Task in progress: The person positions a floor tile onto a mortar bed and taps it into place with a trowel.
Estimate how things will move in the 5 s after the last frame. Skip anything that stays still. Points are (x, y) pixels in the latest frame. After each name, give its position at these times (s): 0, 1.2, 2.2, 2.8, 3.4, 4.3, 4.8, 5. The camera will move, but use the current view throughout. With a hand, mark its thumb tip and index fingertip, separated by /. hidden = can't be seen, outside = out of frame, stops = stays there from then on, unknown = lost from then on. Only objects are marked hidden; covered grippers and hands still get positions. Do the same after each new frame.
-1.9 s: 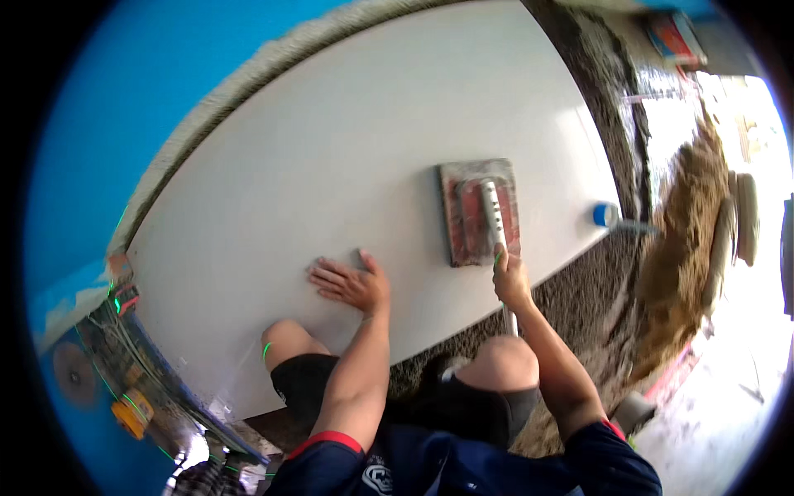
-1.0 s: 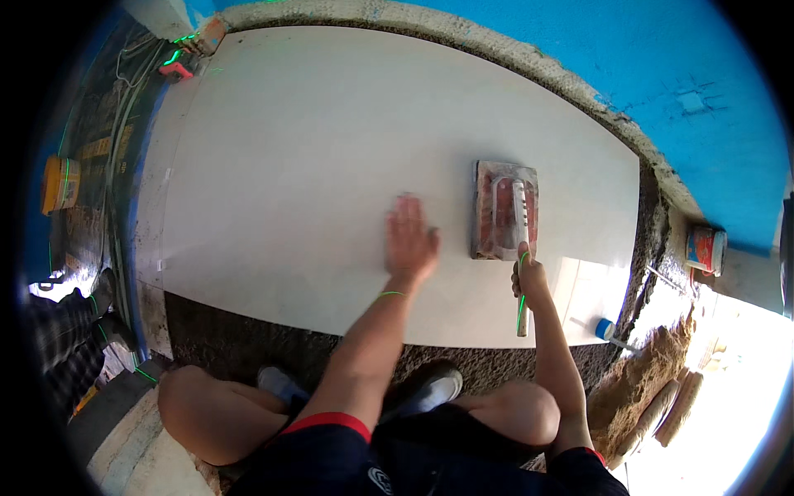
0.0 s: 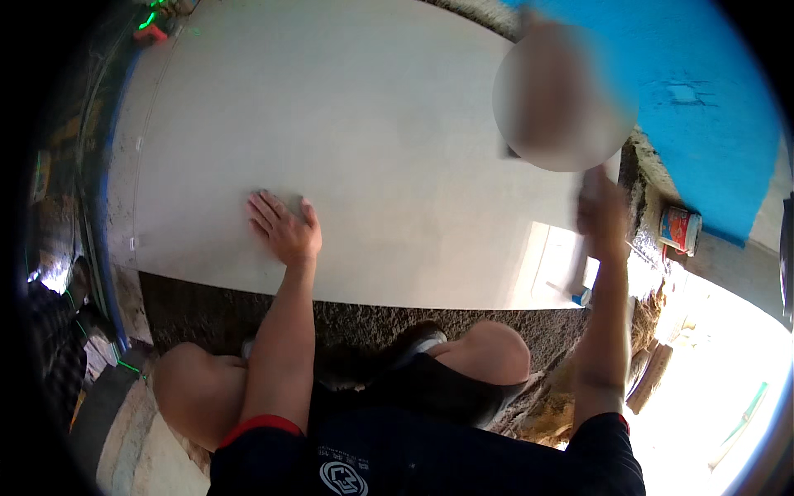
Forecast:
red tile-beating trowel with white handle: (558, 99) (410, 143) (395, 148) (367, 144) (692, 173) (441, 75) (414, 141) (509, 93)
left hand: (304, 201)/(262, 193) (310, 201)/(267, 192) (275, 201)/(237, 184) (270, 203)/(239, 185) (269, 201)/(236, 187) (308, 194)/(266, 183) (303, 196)/(263, 186) (294, 190)/(255, 180)
right hand: (599, 170)/(584, 195) (443, 180)/(447, 195) (450, 165)/(461, 192) (405, 182)/(416, 190) (694, 238)/(674, 239) (501, 128)/(490, 171) (433, 186)/(427, 202) (547, 174)/(517, 207)

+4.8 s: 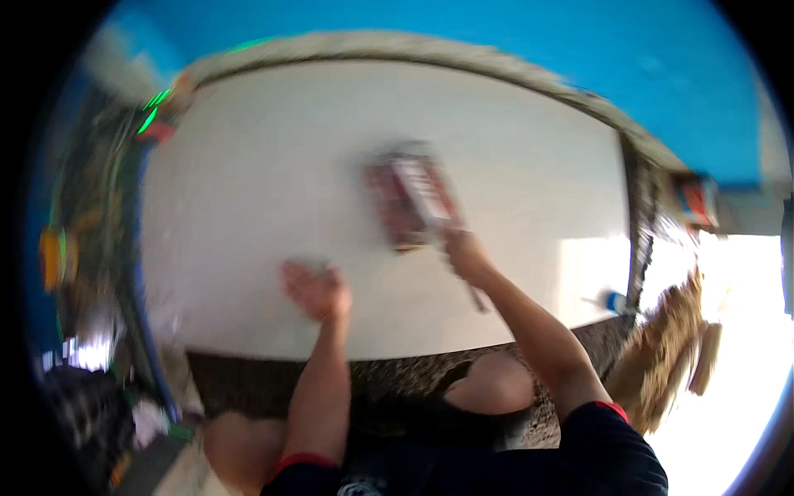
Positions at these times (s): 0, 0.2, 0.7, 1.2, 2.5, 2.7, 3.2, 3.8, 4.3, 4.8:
red tile-beating trowel with white handle: (414, 198) (482, 138) (530, 194) (564, 239) (614, 234) (703, 264) (653, 207) (657, 200) (617, 215) (604, 214)
left hand: (328, 267)/(289, 263) (318, 263)/(281, 258) (310, 258)/(272, 255) (309, 256)/(271, 253) (298, 251)/(261, 249) (291, 256)/(256, 256) stops
right hand: (441, 236)/(440, 251) (532, 200)/(515, 238) (547, 209)/(531, 235) (561, 258)/(546, 275) (620, 246)/(604, 267) (699, 312)/(676, 321) (663, 242)/(647, 263) (663, 227)/(652, 238) (624, 223)/(610, 231) (616, 228)/(602, 236)

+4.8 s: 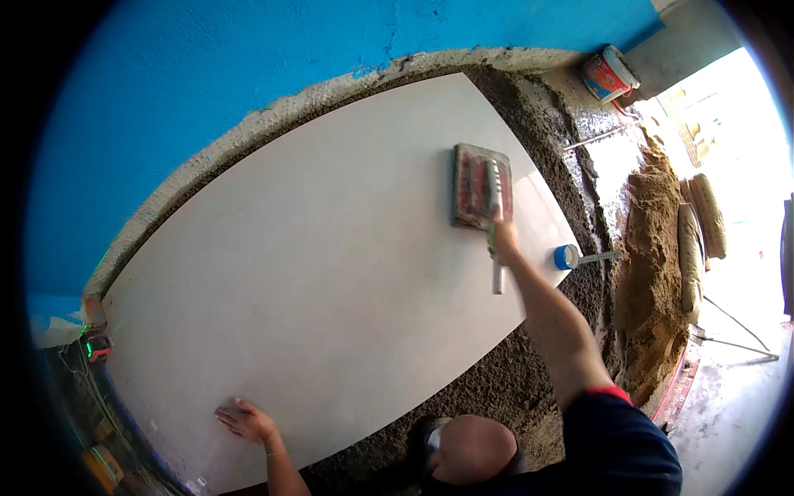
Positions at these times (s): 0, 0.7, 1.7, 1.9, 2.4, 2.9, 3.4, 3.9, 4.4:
red tile-beating trowel with white handle: (484, 188) (354, 285) stops
blue tape roll with attached metal ruler: (567, 257) (567, 257) (460, 105) (459, 104) (460, 104) (460, 104) (460, 104) (475, 171) (501, 274)
left hand: (237, 399)/(216, 411) (257, 345)/(234, 345) (315, 287)/(287, 274) (315, 285)/(287, 272) (310, 285)/(285, 270) (301, 282)/(281, 266) (307, 285)/(287, 271) (302, 285)/(282, 268) (270, 280)/(261, 268)
right hand: (512, 189)/(506, 203) (510, 286)/(515, 288) (455, 114)/(472, 104) (453, 113)/(473, 99) (453, 127)/(470, 114) (561, 247)/(580, 247) (460, 133)/(475, 112) (467, 183)/(471, 177) (556, 270)/(567, 264)

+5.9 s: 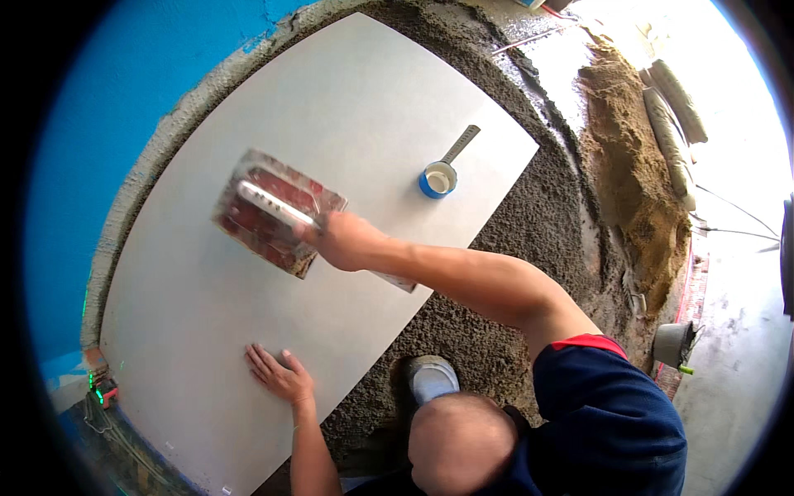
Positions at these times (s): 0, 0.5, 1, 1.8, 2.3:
red tile-beating trowel with white handle: (280, 213) (367, 228) (364, 223) (349, 228) (357, 211)
left hand: (282, 352)/(254, 345) (283, 349)/(254, 342) (282, 349)/(253, 343) (287, 348)/(256, 342) (241, 399)/(226, 395)
right hand: (296, 229)/(329, 242) (389, 240)/(409, 233) (393, 247)/(414, 261) (438, 190)/(443, 183) (395, 238)/(401, 253)

